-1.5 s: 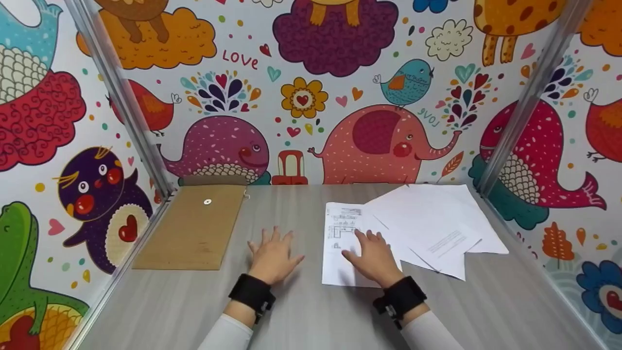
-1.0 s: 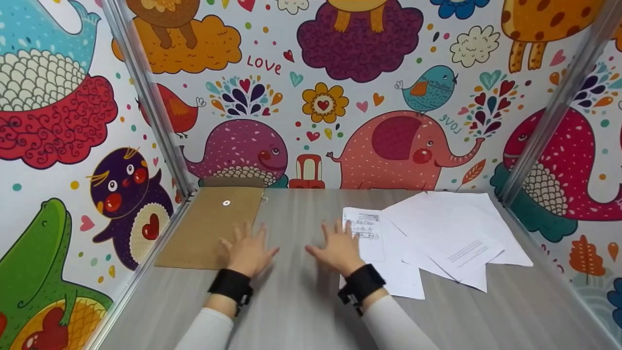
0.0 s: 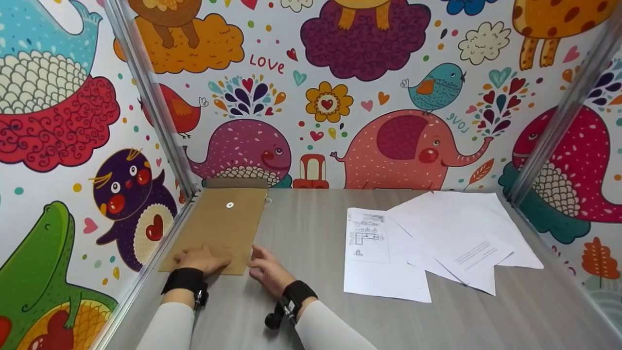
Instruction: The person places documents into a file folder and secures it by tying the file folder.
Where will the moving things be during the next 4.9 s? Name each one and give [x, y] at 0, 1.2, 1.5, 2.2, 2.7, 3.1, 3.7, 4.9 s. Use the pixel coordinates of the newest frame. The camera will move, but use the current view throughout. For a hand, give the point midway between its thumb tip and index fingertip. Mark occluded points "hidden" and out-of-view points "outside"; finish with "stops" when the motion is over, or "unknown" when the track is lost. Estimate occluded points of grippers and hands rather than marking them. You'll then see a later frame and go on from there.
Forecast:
brown string-tie file folder: [218, 229] [244, 237] [262, 230] [273, 235] [286, 257] [262, 273] [236, 284] [238, 281]
left hand: [218, 256] [236, 266] [214, 248] [229, 246] [230, 248] [194, 252] [249, 283] [262, 280]
right hand: [250, 259] [264, 257] [272, 255] [327, 236] [350, 233] [319, 261] [296, 278] [302, 297]

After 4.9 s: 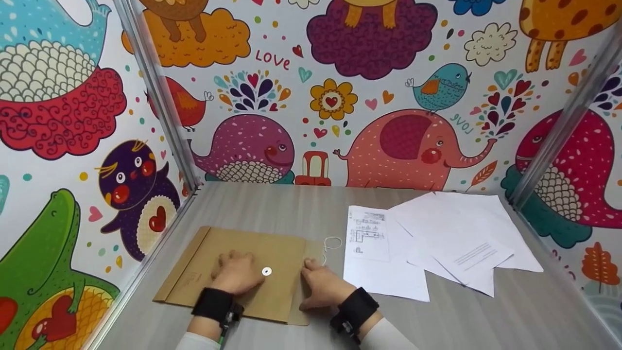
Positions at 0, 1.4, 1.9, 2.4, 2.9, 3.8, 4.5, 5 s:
brown string-tie file folder: [238, 273] [240, 260] [239, 260] [237, 253] [236, 259] stops
left hand: [262, 273] [287, 281] [280, 278] [269, 260] [277, 272] [275, 270] [282, 274] [298, 275]
right hand: [301, 292] [297, 289] [292, 290] [288, 285] [289, 289] [286, 288] [298, 282] [330, 254]

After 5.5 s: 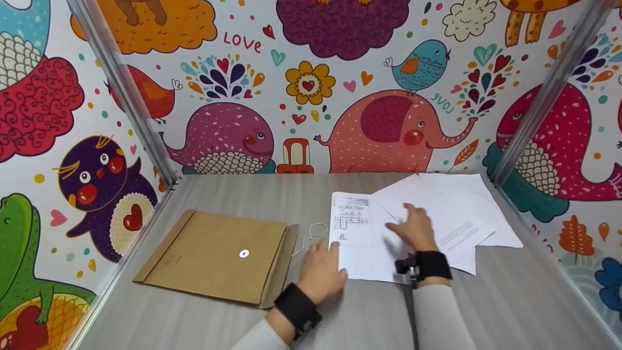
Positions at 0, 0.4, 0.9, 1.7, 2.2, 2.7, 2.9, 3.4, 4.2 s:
white sheet with printed text: [433, 213] [433, 213] [437, 214] [450, 205] [408, 186] [351, 204] [348, 205] [346, 218] [354, 217]
left hand: [340, 262] [355, 258] [353, 260] [349, 253] [327, 225] [304, 208] [302, 211] [299, 212] [271, 256]
right hand: [395, 219] [455, 230] [473, 238] [491, 224] [453, 200] [401, 200] [396, 201] [389, 209] [398, 208]

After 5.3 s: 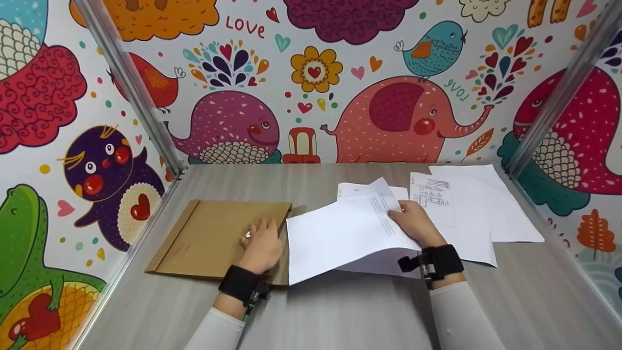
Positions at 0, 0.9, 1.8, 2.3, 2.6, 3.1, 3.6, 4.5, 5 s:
brown string-tie file folder: [224, 241] [226, 238] [232, 239] [239, 242] [236, 241] [231, 242] stops
white sheet with printed text: [345, 230] [315, 232] [300, 244] [296, 246] [294, 233] hidden hidden hidden hidden
left hand: [275, 231] [275, 227] [283, 228] [291, 233] [289, 233] [292, 236] [335, 233] [422, 244] [421, 253]
right hand: [387, 214] [354, 218] [321, 244] [302, 250] [310, 244] [355, 224] [422, 214] [478, 244] [475, 230]

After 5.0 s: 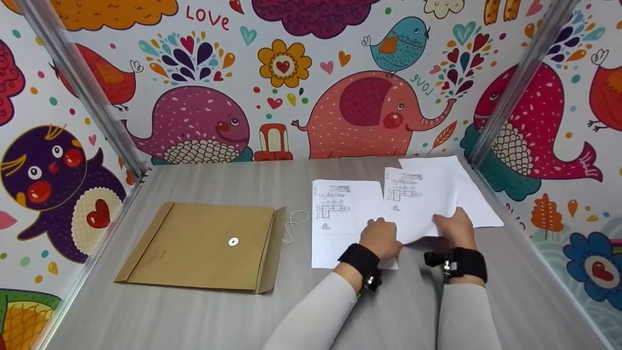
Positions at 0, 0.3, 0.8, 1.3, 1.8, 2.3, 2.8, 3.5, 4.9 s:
white sheet with printed diagram: [421, 202] [423, 187] [377, 186] [345, 207] [317, 197] [314, 239] [312, 231] [308, 208] [340, 205]
left hand: [394, 244] [378, 227] [294, 203] [263, 200] [271, 202] [252, 199] [264, 207] [261, 203] [267, 245]
right hand: [443, 219] [442, 201] [406, 197] [378, 208] [352, 205] [344, 229] [353, 217] [357, 203] [384, 201]

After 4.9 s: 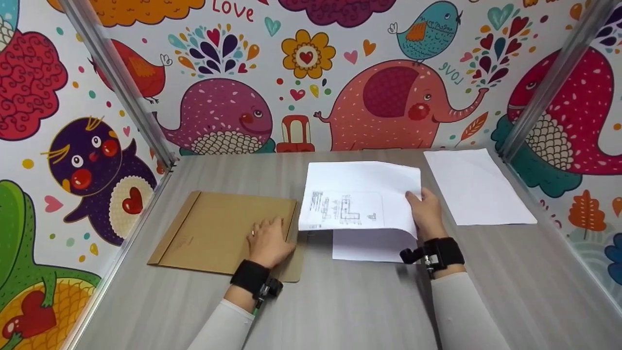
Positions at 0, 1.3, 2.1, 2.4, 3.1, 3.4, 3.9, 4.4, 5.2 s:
brown string-tie file folder: [227, 233] [223, 227] [236, 229] [237, 229] [239, 227] [242, 225] [244, 224] [246, 223] [253, 226]
white sheet with printed diagram: [362, 197] [335, 217] [314, 230] [316, 226] [310, 228] [313, 227] [308, 233] [311, 232] [316, 234]
left hand: [289, 235] [274, 219] [288, 223] [287, 221] [286, 220] [287, 226] [291, 224] [295, 223] [301, 227]
right hand: [408, 195] [378, 202] [339, 216] [344, 215] [335, 224] [338, 221] [322, 227] [328, 232] [329, 231]

